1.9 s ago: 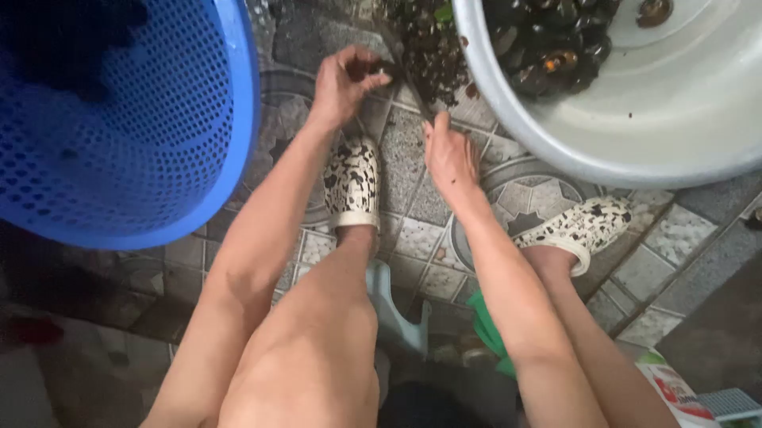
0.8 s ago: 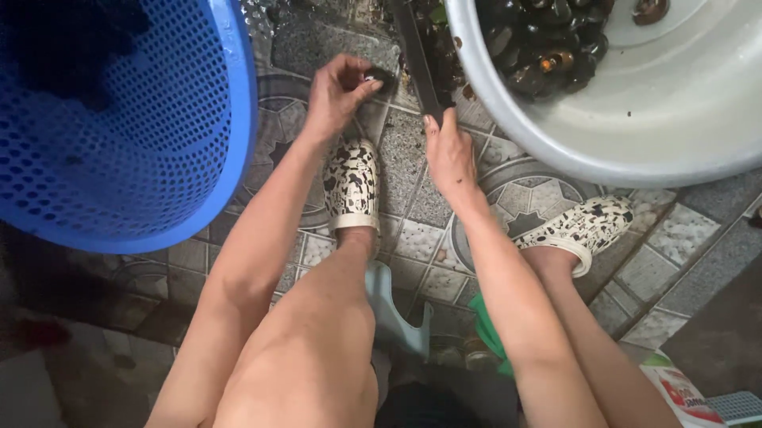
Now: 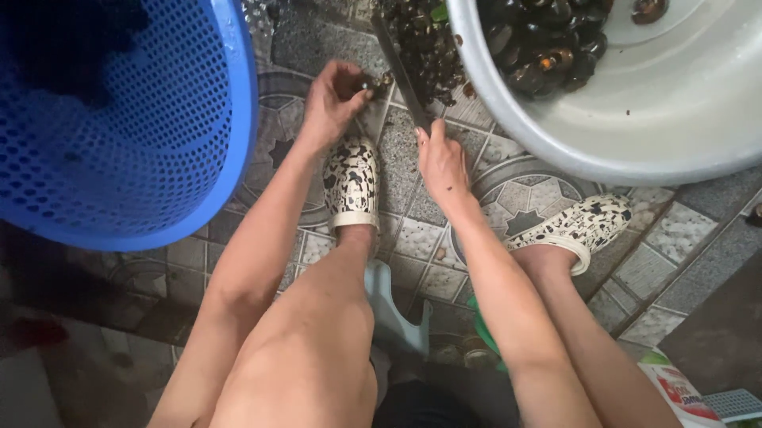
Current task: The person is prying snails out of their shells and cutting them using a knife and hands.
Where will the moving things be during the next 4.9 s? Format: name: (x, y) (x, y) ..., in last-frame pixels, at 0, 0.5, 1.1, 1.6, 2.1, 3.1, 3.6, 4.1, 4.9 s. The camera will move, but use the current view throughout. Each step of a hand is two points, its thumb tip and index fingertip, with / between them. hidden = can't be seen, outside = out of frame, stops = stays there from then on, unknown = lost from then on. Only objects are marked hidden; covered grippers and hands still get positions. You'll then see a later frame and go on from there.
long dark knife: (401, 74) (394, 80) (404, 86) (395, 82) (413, 71) (389, 107) (416, 96) (403, 117) (440, 102)
dark snail: (367, 84) (365, 87) (371, 85) (371, 82) (373, 79) (356, 93) (366, 86) (351, 77) (386, 57)
left hand: (370, 94)/(360, 77) (370, 92)/(356, 84) (375, 91)/(362, 81) (377, 85)/(365, 77) (379, 89)/(365, 75) (373, 97)/(353, 81) (366, 97)/(355, 76) (355, 82)/(339, 65) (395, 65)/(378, 39)
right hand: (419, 130)/(432, 132) (414, 137)/(429, 136) (423, 142)/(433, 145) (421, 141)/(432, 138) (429, 132)/(443, 122) (411, 153)/(424, 154) (430, 150)/(442, 152) (423, 167)/(439, 169) (443, 159)/(456, 161)

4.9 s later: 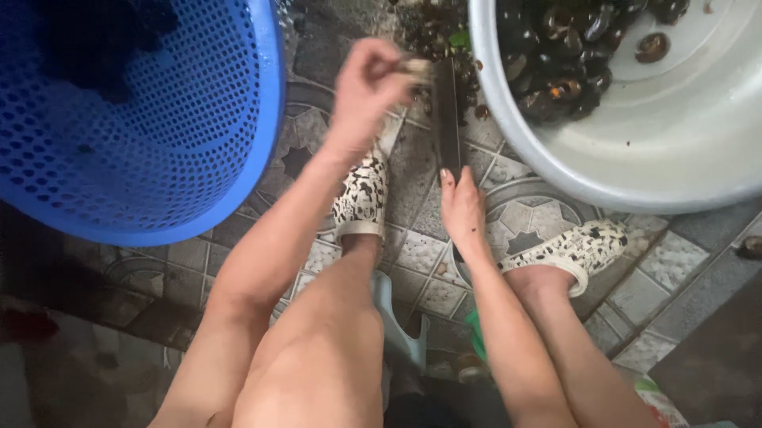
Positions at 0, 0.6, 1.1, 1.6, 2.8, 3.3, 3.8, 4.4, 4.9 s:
long dark knife: (446, 117) (428, 110) (423, 109) (430, 101) (418, 104) (423, 87) (416, 95) (418, 87) (413, 87)
dark snail: (413, 70) (634, 86) stops
dark snail: hidden hidden (247, 23) (374, 91) (385, 91) (394, 96) (396, 90) stops
right hand: (447, 171)/(458, 174) (431, 167)/(443, 172) (436, 158)/(446, 161) (442, 150)/(454, 153) (430, 156)/(442, 160) (434, 146)/(446, 147) (432, 146)/(444, 150) (435, 138)/(448, 139) (430, 135)/(442, 134)

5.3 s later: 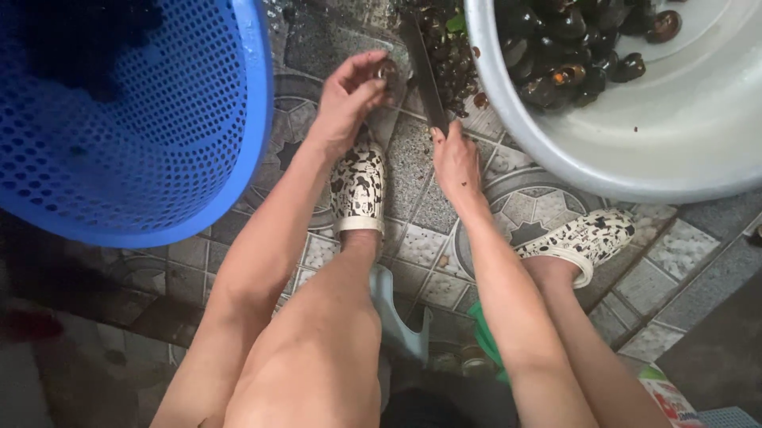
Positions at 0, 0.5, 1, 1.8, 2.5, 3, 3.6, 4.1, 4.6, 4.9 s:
long dark knife: (424, 74) (443, 94) (415, 106) (455, 104) (413, 128) (435, 121) (452, 105) (457, 103) (441, 112) (413, 116)
dark snail: (385, 74) (374, 57) (368, 51) (383, 75) (353, 83) (428, 52) hidden hidden hidden hidden
left hand: (385, 84)/(383, 57) (364, 70)/(364, 38) (364, 67)/(360, 34) (373, 78)/(372, 61) (367, 88)/(358, 67) (406, 57)/(406, 22) (399, 82)/(408, 67) (396, 61)/(398, 48) unknown
right hand: (436, 129)/(448, 130) (453, 155)/(465, 158) (443, 163)/(457, 168) (456, 166)/(463, 167) (429, 168)/(440, 172) (439, 168)/(451, 172) (450, 165)/(458, 169) (454, 165)/(463, 169) (445, 166)/(452, 170) (429, 170)/(440, 172)

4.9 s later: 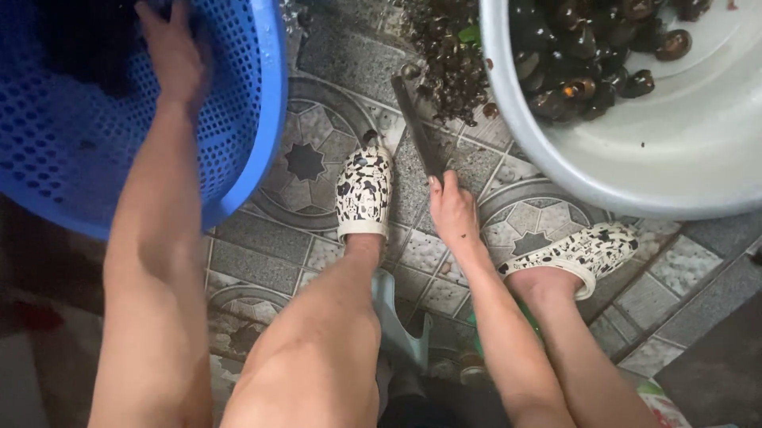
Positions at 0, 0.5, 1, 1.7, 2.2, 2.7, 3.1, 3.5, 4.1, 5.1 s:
long dark knife: (416, 127) (434, 106) (423, 99) (418, 101) (421, 86) (426, 110) (418, 125) (416, 125) (415, 128) (429, 116)
dark snail: hidden (330, 108) (394, 85) (387, 93) (391, 90) (389, 93) (385, 95) (384, 98) (377, 98) (378, 95)
left hand: (185, 19)/outside (316, 129)/(312, 85) (394, 88)/(389, 82) (394, 89)/(383, 88) (387, 97)/(380, 95) (392, 100)/(379, 97) (391, 100)/(376, 98) (389, 101)/(373, 98) (391, 104)/(383, 84) (389, 104)/(384, 85)
right hand: (432, 180)/(443, 182) (444, 161)/(452, 164) (438, 157)/(448, 160) (434, 150)/(444, 154) (437, 151)/(446, 153) (439, 171)/(450, 175) (434, 178)/(446, 179) (432, 176)/(445, 176) (433, 177)/(444, 177) (441, 173)/(453, 173)

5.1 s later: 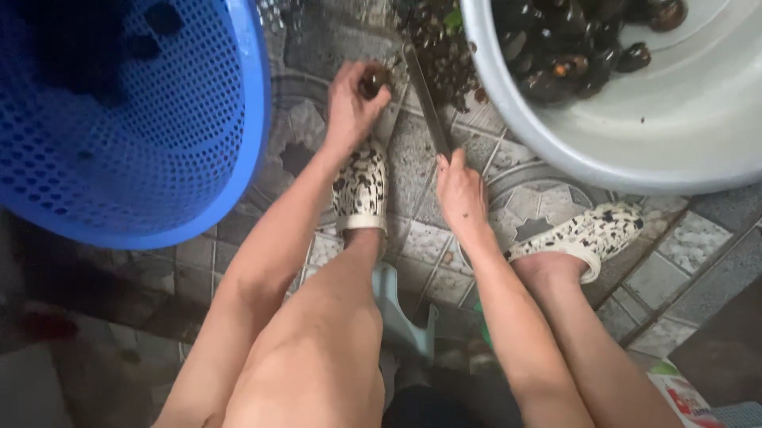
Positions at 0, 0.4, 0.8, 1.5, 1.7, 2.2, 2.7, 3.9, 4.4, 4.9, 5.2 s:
long dark knife: (426, 102) (421, 99) (420, 97) (427, 86) (428, 88) (421, 88) (418, 95) (434, 95) (428, 112) (424, 105) (431, 105)
dark snail: (163, 18) (163, 18) (163, 18) (193, 48) (355, 105) (388, 71) (383, 67) (386, 68) (383, 77) (376, 82) (366, 84)
left hand: (385, 91)/(379, 72) (362, 96)/(374, 77) (300, 24)/outside (239, 54)/(209, 21) (377, 111)/(364, 83) (393, 80)/(384, 60) (391, 79)/(383, 66) (384, 86)/(376, 70) (386, 87)/(380, 72) (385, 89)/(376, 74) (381, 97)/(377, 70)
right hand: (440, 160)/(453, 159) (436, 151)/(448, 154) (436, 149)/(448, 146) (439, 143)/(449, 147) (439, 142)/(451, 146) (437, 143)/(448, 146) (436, 147)/(445, 151) (449, 158)/(459, 165) (448, 159)/(458, 163) stops

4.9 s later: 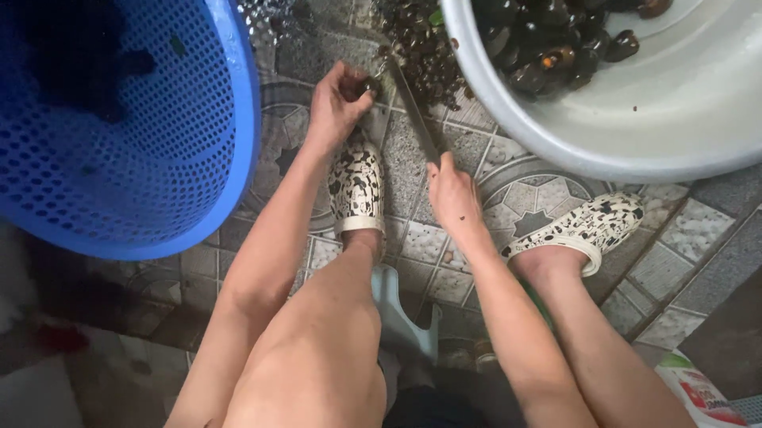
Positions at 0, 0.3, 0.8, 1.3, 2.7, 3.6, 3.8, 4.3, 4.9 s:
long dark knife: (412, 107) (419, 107) (412, 121) (414, 118) (432, 113) (410, 121) (408, 120) (425, 96) (415, 91)
dark snail: hidden hidden hidden hidden hidden hidden (173, 50) (379, 80) (385, 79)
left hand: (372, 94)/(363, 79) (369, 101)/(363, 75) (356, 93)/(352, 79) (356, 89)/(355, 79) (368, 82)/(363, 68) (177, 67)/(155, 38) (163, 38)/(149, 21) (377, 89)/(375, 72) (386, 88)/(376, 77)
right hand: (431, 164)/(442, 165) (434, 164)/(444, 166) (432, 175)/(446, 174) (433, 171)/(448, 170) (447, 166)/(461, 163) (427, 172)/(442, 170) (428, 171)/(442, 164) (438, 152)/(449, 154) (437, 145)/(448, 144)

